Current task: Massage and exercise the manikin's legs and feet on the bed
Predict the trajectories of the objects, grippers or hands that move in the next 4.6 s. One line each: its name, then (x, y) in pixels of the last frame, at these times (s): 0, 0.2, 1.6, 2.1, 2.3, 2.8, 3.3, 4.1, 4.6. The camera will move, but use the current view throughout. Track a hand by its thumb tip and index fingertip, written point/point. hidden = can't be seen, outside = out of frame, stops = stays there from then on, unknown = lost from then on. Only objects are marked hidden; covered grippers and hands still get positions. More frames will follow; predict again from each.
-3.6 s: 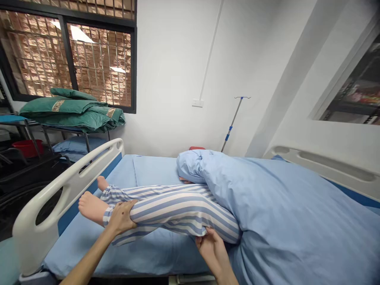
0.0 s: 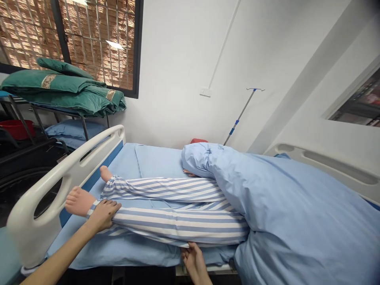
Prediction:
manikin in striped pajamas: (175, 215) (174, 211) (168, 219) (171, 220) (169, 218) (168, 216) (166, 214) (177, 210) (173, 214)
left hand: (109, 217)/(120, 208) (110, 210)/(123, 201) (112, 229)/(120, 212) (114, 229)/(120, 213) (115, 230)/(120, 214) (115, 226)/(122, 214) (116, 223)/(123, 215) (115, 230)/(123, 216) (115, 229)/(123, 216)

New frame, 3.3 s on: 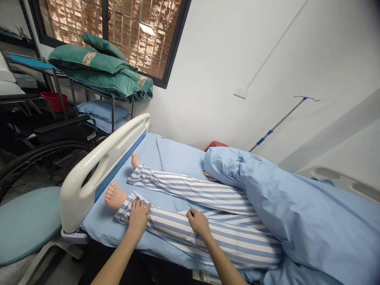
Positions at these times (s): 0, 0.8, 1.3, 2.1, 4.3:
manikin in striped pajamas: (195, 215) (203, 213) (200, 216) (193, 212) (193, 210)
left hand: (144, 211)/(150, 204) (142, 218)/(149, 205) (143, 217)/(150, 205) (146, 219)/(150, 204) (141, 196)/(141, 191)
right hand: (190, 211)/(190, 217) (191, 211)/(192, 217) (194, 204)/(193, 209) (191, 206)/(191, 210) (128, 195)/(136, 186)

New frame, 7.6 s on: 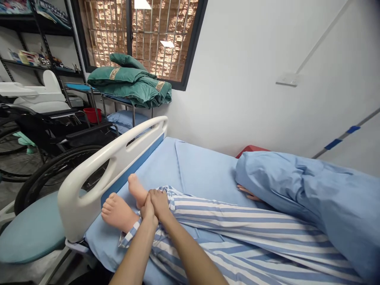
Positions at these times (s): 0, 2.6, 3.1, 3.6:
manikin in striped pajamas: (217, 241) (213, 241) (214, 238) (210, 231)
right hand: (151, 197)/(150, 195) (148, 211)/(150, 196) (151, 205)/(151, 196) unknown

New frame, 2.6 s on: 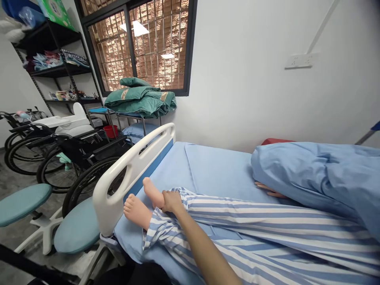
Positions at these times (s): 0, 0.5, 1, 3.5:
manikin in striped pajamas: (229, 237) (229, 235) (221, 225) (231, 232)

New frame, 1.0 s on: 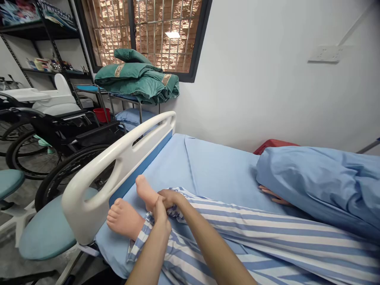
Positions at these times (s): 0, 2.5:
manikin in striped pajamas: (232, 245) (245, 258)

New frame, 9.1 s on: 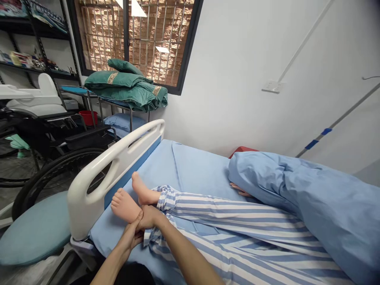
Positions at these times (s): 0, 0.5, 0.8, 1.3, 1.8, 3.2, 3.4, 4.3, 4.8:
manikin in striped pajamas: (213, 236) (218, 241) (216, 238) (210, 227) (211, 230) (210, 231) (210, 231) (209, 229) (211, 233)
left hand: (143, 212)/(148, 218) (133, 223)/(131, 228) (135, 187)/(136, 180) (139, 173)/(140, 176) (138, 175)/(139, 175) unknown

